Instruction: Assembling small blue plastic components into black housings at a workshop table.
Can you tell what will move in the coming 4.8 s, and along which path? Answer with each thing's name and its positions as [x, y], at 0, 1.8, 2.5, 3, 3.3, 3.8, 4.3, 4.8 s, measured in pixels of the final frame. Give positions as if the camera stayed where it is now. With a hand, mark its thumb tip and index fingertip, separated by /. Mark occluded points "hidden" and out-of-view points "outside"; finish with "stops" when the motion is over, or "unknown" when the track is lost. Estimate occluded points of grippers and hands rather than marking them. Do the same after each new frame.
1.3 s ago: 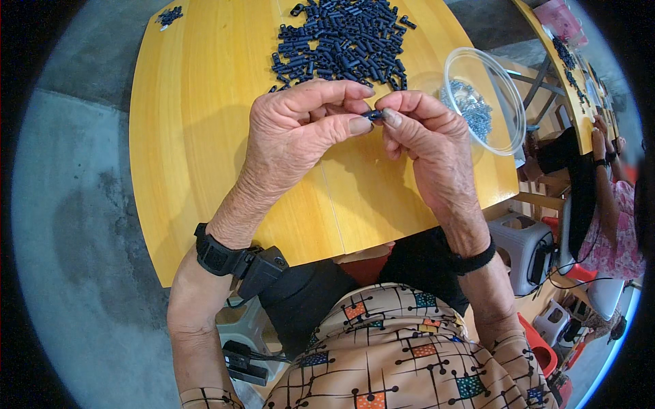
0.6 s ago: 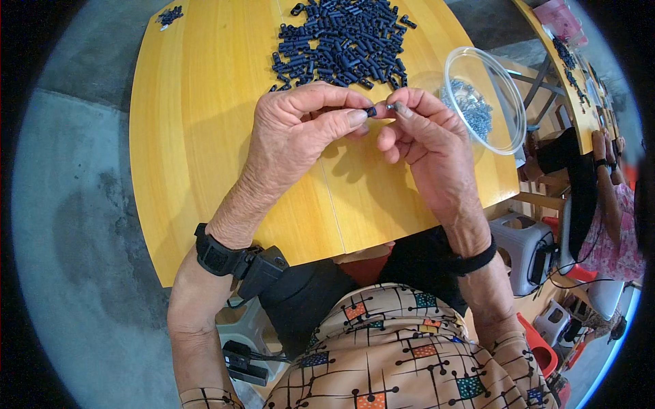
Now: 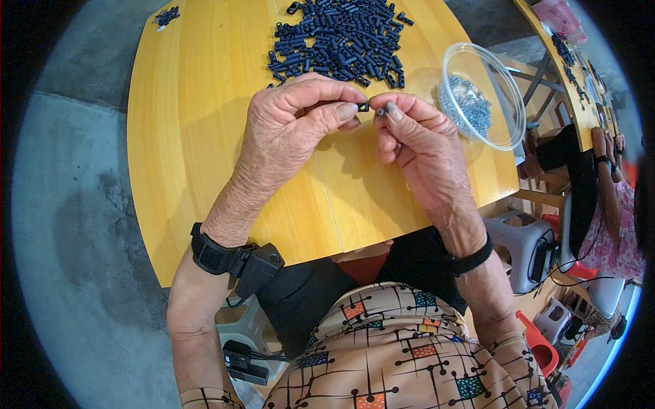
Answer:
black plastic housing: [362, 107] [374, 127] [373, 126] [374, 133] [371, 130] [338, 91] [312, 63] [326, 70]
small metal spring: [380, 112] [381, 126] [380, 126] [378, 134] [375, 129] [341, 88] [312, 59] [328, 68]
left hand: [348, 111]/[355, 101] [363, 126]/[371, 105] [360, 126]/[365, 111] [360, 132]/[366, 124] [360, 133]/[367, 124] [334, 101]/[338, 92] [305, 69]/[307, 59] [320, 77]/[321, 66]
right hand: [388, 108]/[372, 103] [388, 120]/[368, 106] [392, 124]/[372, 111] [383, 130]/[367, 118] [382, 130]/[371, 118] [404, 168]/[403, 142] [371, 123]/[375, 100] [352, 102]/[365, 90]

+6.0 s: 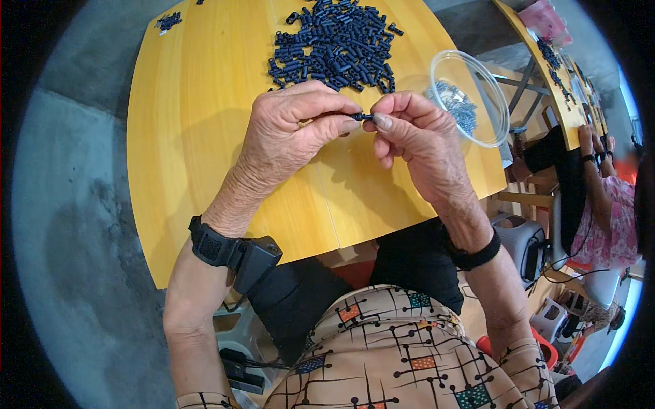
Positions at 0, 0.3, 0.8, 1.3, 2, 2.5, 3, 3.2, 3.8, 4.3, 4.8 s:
black plastic housing: [356, 118] [356, 119] [358, 122] [355, 116] [361, 127] [363, 129] stops
small black plastic plunger: [368, 118] [366, 119] [365, 123] [366, 116] [371, 127] [374, 130] [377, 132] [375, 133] [371, 132] [370, 134] [375, 136]
left hand: [350, 127]/[351, 112] [349, 126]/[353, 111] [352, 130]/[355, 117] [349, 120]/[353, 110] [355, 132]/[355, 118] [356, 134]/[358, 121] [359, 134]/[358, 119] [359, 140]/[357, 125] [355, 138]/[354, 124] [358, 140]/[356, 128] [361, 140]/[359, 126]
right hand: [380, 116]/[375, 113] [377, 120]/[376, 117] [376, 130]/[380, 122] [376, 116]/[370, 112] [380, 122]/[370, 125] [383, 124]/[372, 126] [386, 127]/[378, 129] [387, 129]/[377, 129] [381, 127]/[372, 136] [377, 130]/[369, 136] [386, 126]/[373, 135]

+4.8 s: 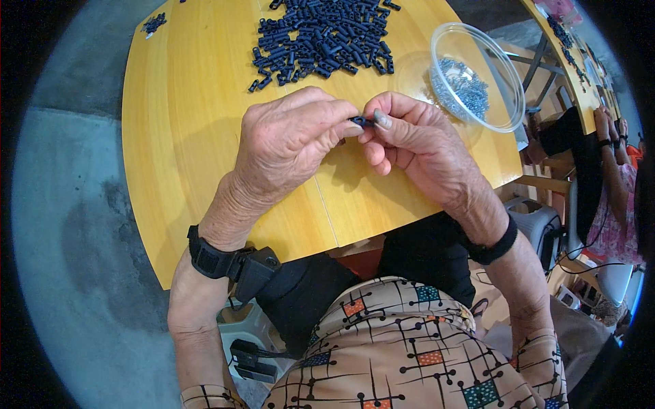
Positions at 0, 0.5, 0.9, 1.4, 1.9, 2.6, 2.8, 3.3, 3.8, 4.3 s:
black plastic housing: [358, 121] [366, 132] [367, 132] [376, 134] [366, 138] [355, 143] [359, 147] hidden hidden hidden
small black plastic plunger: [369, 124] [377, 132] [378, 133] [387, 137] hidden hidden hidden hidden hidden hidden
left hand: [355, 129]/[352, 113] [364, 140]/[362, 123] [359, 141]/[360, 124] [358, 142]/[370, 118] [359, 137]/[372, 117] [348, 151]/[351, 147] [352, 155]/[348, 155] [360, 163]/[353, 160] stops
right hand: [383, 111]/[368, 122] [387, 118]/[375, 131] [389, 121]/[368, 131] [402, 131]/[355, 129] [380, 120]/[356, 129] [358, 140]/[368, 152] [363, 136]/[381, 142] [329, 109]/[342, 109] [331, 107]/[340, 106] [334, 122]/[342, 109]

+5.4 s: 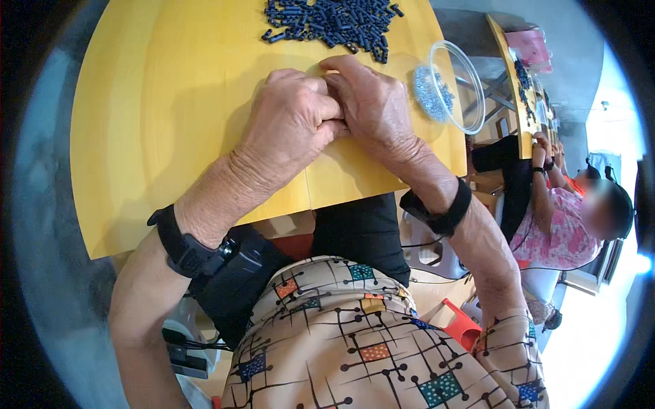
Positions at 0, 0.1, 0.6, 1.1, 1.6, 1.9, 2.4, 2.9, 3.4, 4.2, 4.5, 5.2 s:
black plastic housing: hidden [346, 123] [344, 123] hidden hidden hidden [357, 119] hidden hidden [367, 108] [365, 131] [370, 179]
left hand: [335, 131]/[334, 121] [336, 129]/[333, 119] [335, 132]/[331, 120] [334, 132]/[329, 123] [347, 127]/[346, 120] [342, 123]/[342, 119] [347, 123]/[343, 120] [332, 120]/[331, 119] [329, 125]/[326, 123] [355, 109]/[366, 96] [350, 137]/[364, 113] [369, 189]/[368, 190]
right hand: [331, 92]/[333, 75] [336, 77]/[333, 68] [332, 65]/[333, 65] [328, 69]/[329, 67] [339, 64]/[340, 64] [335, 67]/[342, 68] [359, 42]/[345, 54] [332, 50]/[338, 53] [321, 61]/[334, 64] [382, 107]/[355, 94] [388, 128]/[346, 116] [365, 199]/[364, 169]

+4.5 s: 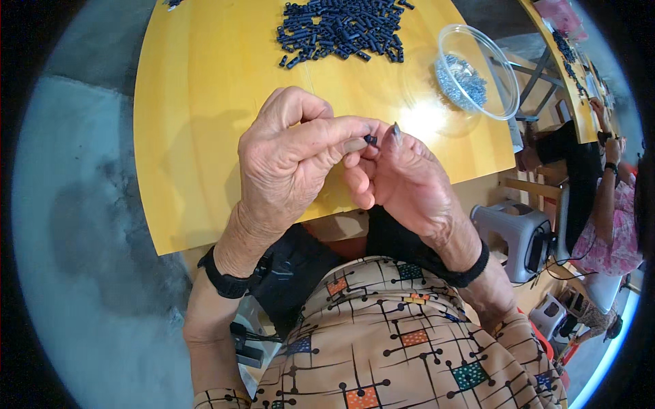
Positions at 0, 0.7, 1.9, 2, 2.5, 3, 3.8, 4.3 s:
black plastic housing: [369, 140] [377, 189] [553, 155] hidden hidden hidden hidden hidden
left hand: [356, 148]/[362, 122] [369, 199]/[379, 199] [451, 189]/[449, 173] [376, 116]/[379, 89] [319, 79]/[298, 27] [271, 65]/[248, 24] [176, 1]/outside outside
right hand: [392, 132]/[350, 128] [374, 209]/[372, 179] [547, 157]/[542, 137] [535, 125]/[534, 109] [534, 147]/[538, 132] [556, 145]/[560, 113] outside outside

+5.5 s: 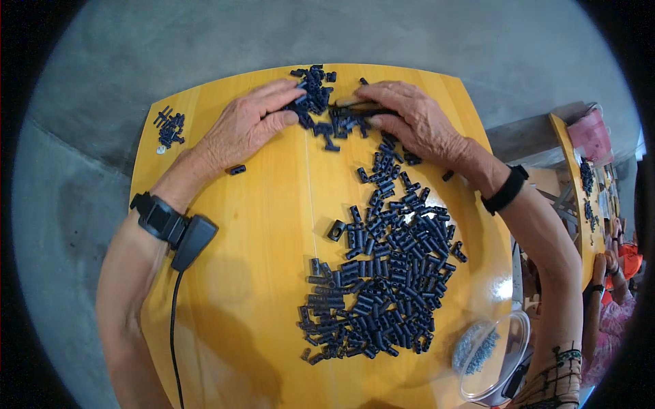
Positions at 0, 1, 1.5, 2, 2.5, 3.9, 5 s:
black-framed eyeglasses: [363, 107] [381, 63] [363, 116] [394, 89] [398, 94] [429, 114] [429, 114]
large pile of dark plastic parts: [381, 276] [381, 276] [381, 276] [381, 276] [381, 276] [367, 279] [358, 227]
small pile of dark plastic parts: [317, 102] [303, 128] [321, 160] [314, 163] [316, 164] [347, 202] hidden
left hand: [293, 115]/[296, 91] [326, 107]/[332, 94] [327, 149]/[334, 133] [258, 173]/[257, 120] [305, 217]/[297, 130] [374, 374]/[411, 349] [399, 324]/[421, 302]
right hand: [375, 122]/[367, 92] [400, 61]/[391, 54] [392, 112]/[376, 100] [412, 85]/[404, 74] [421, 93]/[413, 74] [448, 328]/[423, 264] [437, 279]/[421, 201]

